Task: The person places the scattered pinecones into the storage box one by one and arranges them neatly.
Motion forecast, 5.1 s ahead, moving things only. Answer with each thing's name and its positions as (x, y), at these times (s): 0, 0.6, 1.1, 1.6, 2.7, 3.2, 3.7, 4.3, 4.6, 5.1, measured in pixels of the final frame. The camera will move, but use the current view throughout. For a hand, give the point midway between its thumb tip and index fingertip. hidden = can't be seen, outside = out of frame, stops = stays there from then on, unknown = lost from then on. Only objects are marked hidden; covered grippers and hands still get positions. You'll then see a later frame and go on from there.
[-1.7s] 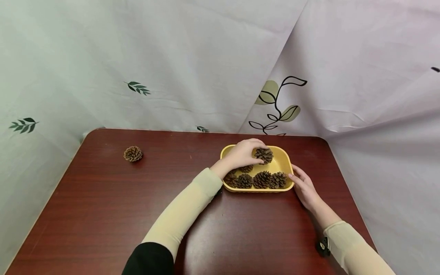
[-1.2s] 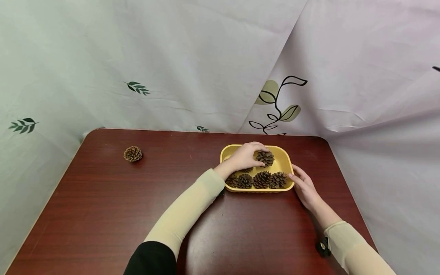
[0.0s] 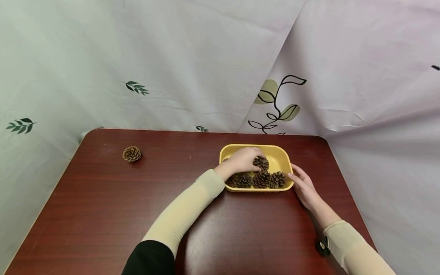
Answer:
left hand: (261, 165) (260, 165) (256, 159) (240, 150) (190, 143) (169, 142) (148, 144) (129, 148) (127, 152) (125, 153)

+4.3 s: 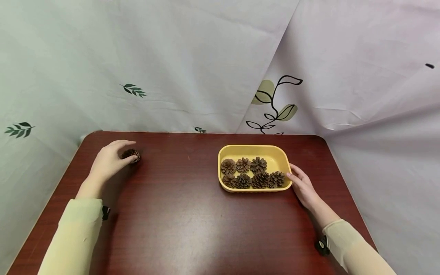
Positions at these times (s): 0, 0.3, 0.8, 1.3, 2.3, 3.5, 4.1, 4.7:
brown pinecone: (132, 157) (131, 156) (131, 156) (130, 156) (157, 151) (202, 141) (225, 142) (242, 145)
left hand: (128, 150) (126, 154) (124, 155) (124, 155) (153, 151) (201, 141) (225, 142) (243, 145)

